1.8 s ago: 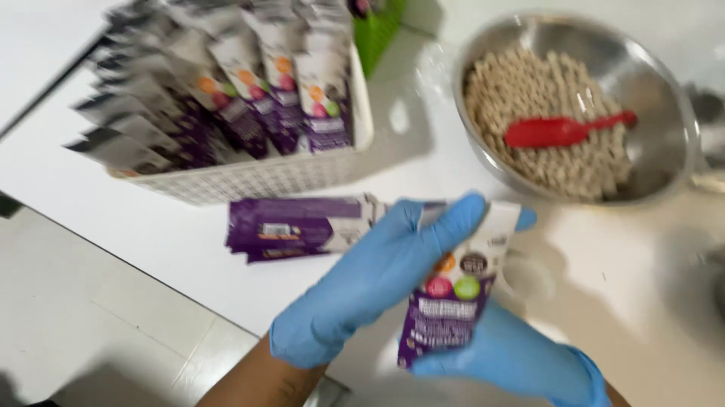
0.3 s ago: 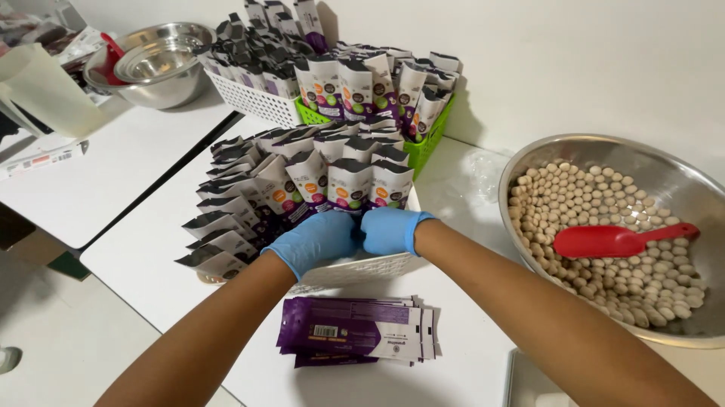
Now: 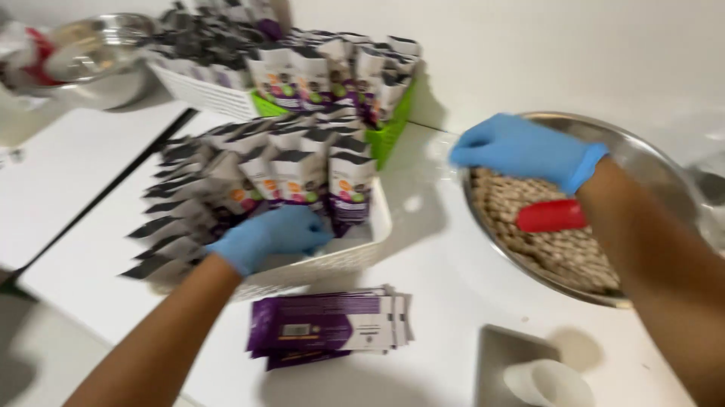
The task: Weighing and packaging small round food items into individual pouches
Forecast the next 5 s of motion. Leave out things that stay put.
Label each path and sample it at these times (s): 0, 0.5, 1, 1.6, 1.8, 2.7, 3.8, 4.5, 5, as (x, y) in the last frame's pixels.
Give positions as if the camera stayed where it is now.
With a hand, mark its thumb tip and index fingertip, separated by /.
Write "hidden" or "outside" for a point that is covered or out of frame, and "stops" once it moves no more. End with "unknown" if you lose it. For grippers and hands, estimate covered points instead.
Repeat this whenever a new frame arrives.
red plastic scoop: (555, 216) (589, 175) (571, 235) (651, 385) (680, 330) (567, 220) stops
small translucent plastic cup: (549, 384) (549, 384) (549, 384) (545, 387) (547, 392) (543, 391) (579, 390) (639, 379) (611, 374)
purple and white pouch: hidden hidden hidden hidden hidden (314, 323) (312, 321) (498, 350) (549, 364)
left hand: (328, 241)/(317, 247) (548, 300)/(528, 229) (535, 292)/(522, 229) outside/(573, 356) outside/(568, 364) (356, 318)/(361, 311) (358, 323)/(354, 321) (485, 328)/(488, 328) (525, 332)/(528, 337)
right hand: (450, 171)/(458, 172) (609, 178)/(594, 162) (584, 230)/(569, 221) (659, 391)/(687, 382) outside (599, 377)/(585, 358) (546, 392)/(572, 364) (606, 393)/(628, 328) (648, 381)/(571, 343)

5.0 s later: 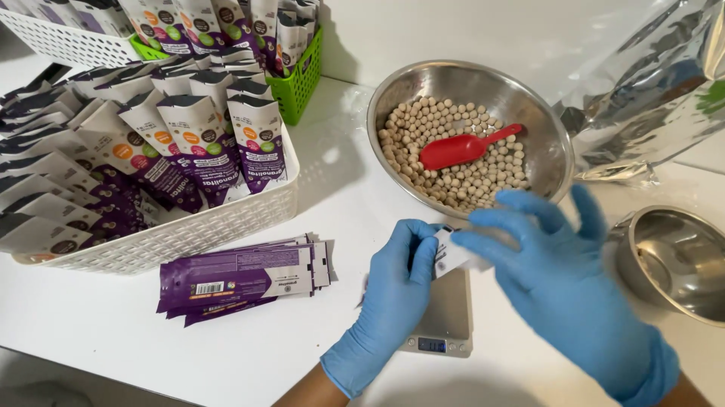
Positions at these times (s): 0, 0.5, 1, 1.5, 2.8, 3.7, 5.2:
small translucent plastic cup: (481, 243) (494, 242) (451, 285) stops
purple and white pouch: (444, 258) (403, 228) (381, 254) (415, 286) (425, 318) (419, 292) (247, 147)
left hand: (428, 241)/(432, 245) (381, 221)/(384, 231) (360, 234)/(366, 239) (393, 249)/(398, 259) (454, 299)/(455, 246) (434, 247)/(442, 274) (258, 167)/(244, 185)
right hand: (518, 259)/(461, 238) (485, 265)/(516, 217) outside (439, 338)/(445, 235) (424, 317)/(428, 321) (412, 307)/(411, 291) (465, 155)/(469, 147)

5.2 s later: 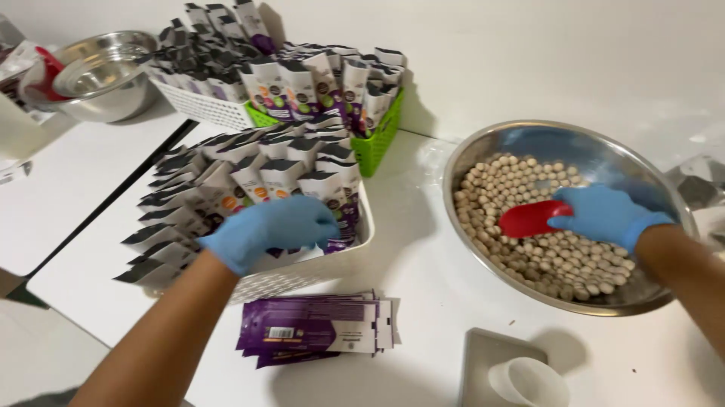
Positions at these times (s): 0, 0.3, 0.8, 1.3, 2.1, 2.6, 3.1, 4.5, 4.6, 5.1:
red plastic scoop: (546, 217) (583, 182) (527, 230) (625, 345) (554, 218) stops
small translucent plastic cup: (528, 383) (528, 383) (528, 383) (529, 378) (513, 384) (513, 384) (513, 384) (513, 384) (513, 384) (561, 331)
purple and white pouch: hidden hidden hidden hidden hidden hidden (297, 328) (486, 356) (493, 331) (514, 332)
left hand: (338, 226)/(324, 241) (482, 273)/(483, 218) (497, 274)/(483, 212) outside/(564, 365) (471, 353)/(468, 308) outside/(524, 352) (362, 342)/(357, 326) (530, 352)/(536, 349) (492, 319)/(498, 317) (495, 314)/(499, 314)
right hand: (554, 221)/(558, 211) (604, 186)/(593, 175) (543, 235)/(534, 226) (658, 332)/(656, 314) (544, 259)/(535, 256) (538, 289)/(532, 266) (563, 263)/(552, 266) outside/(519, 381) outside/(534, 352) (601, 349)/(561, 301)

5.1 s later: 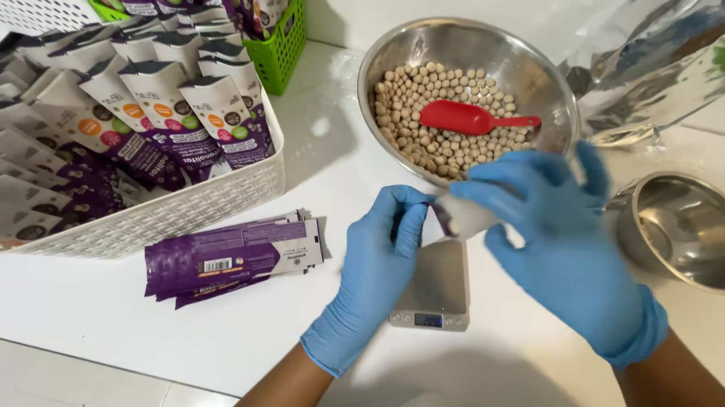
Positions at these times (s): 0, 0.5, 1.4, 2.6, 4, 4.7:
small translucent plastic cup: (476, 210) (508, 169) (446, 272) stops
purple and white pouch: (436, 220) (443, 222) (376, 217) (461, 307) (447, 343) (148, 88)
left hand: (418, 207)/(422, 207) (428, 193)/(435, 195) (361, 185)/(367, 183) (500, 312)/(509, 275) (461, 263)/(501, 268) (58, 97)/(121, 103)
right hand: (509, 219)/(475, 182) (525, 178)/(502, 150) (321, 396)/(332, 396) (434, 338)/(435, 324) (417, 339)/(399, 286) (143, 45)/(164, 72)

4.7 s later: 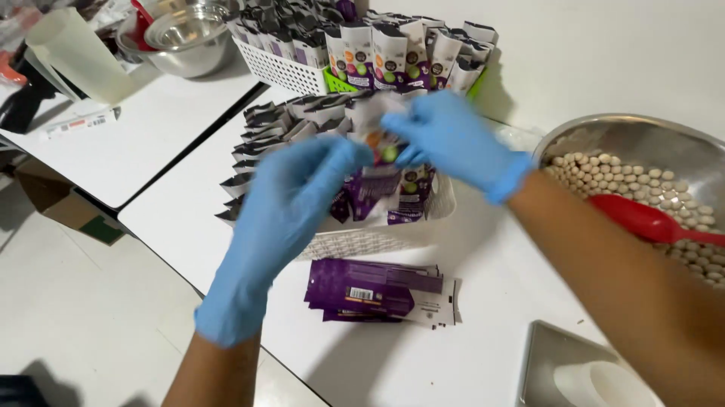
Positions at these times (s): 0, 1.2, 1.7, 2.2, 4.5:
red plastic scoop: (648, 222) (605, 234) (713, 267) outside (631, 234)
small translucent plastic cup: (600, 387) (600, 387) (600, 387) (603, 391) outside
purple and white pouch: (379, 153) (362, 183) stops
purple and white pouch: hidden hidden hidden (390, 292) (595, 321)
left hand: (354, 162)/(371, 165) (604, 289)/(562, 208) (619, 357)/(613, 293) outside/(635, 349) (560, 289)/(560, 296)
right hand: (383, 121)/(385, 139) (621, 234)/(596, 225) outside/(719, 244) outside (700, 348)/outside

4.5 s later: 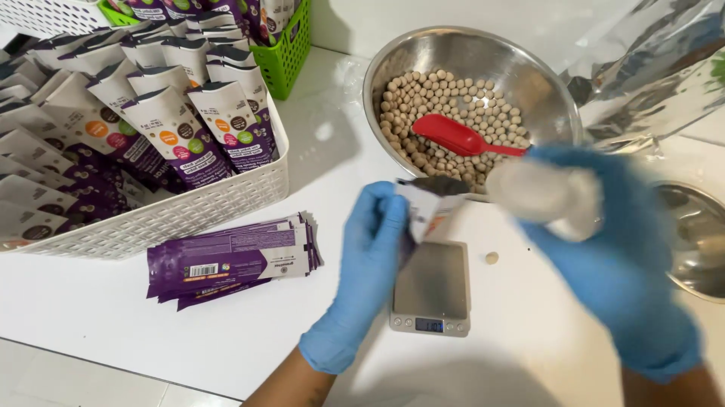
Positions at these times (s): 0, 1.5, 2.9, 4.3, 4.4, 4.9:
red plastic scoop: (462, 138) (462, 138) (462, 138) (432, 143) (452, 126) (488, 256)
small translucent plastic cup: (544, 194) hidden (451, 282) (451, 282) (451, 282) (436, 271)
purple and white pouch: (421, 217) (394, 288) (103, 134) (118, 157) stops
left hand: (402, 198)/(403, 204) (411, 232)/(436, 220) (172, 187)/(168, 190) (428, 201)/(415, 167) (448, 250)/(435, 200) (464, 306)/(458, 258)
right hand: (506, 214)/(530, 166) (394, 310)/(388, 292) (450, 137)/(444, 119) (445, 144)/(440, 138) (464, 132)/(454, 128) (530, 238)/(530, 240)

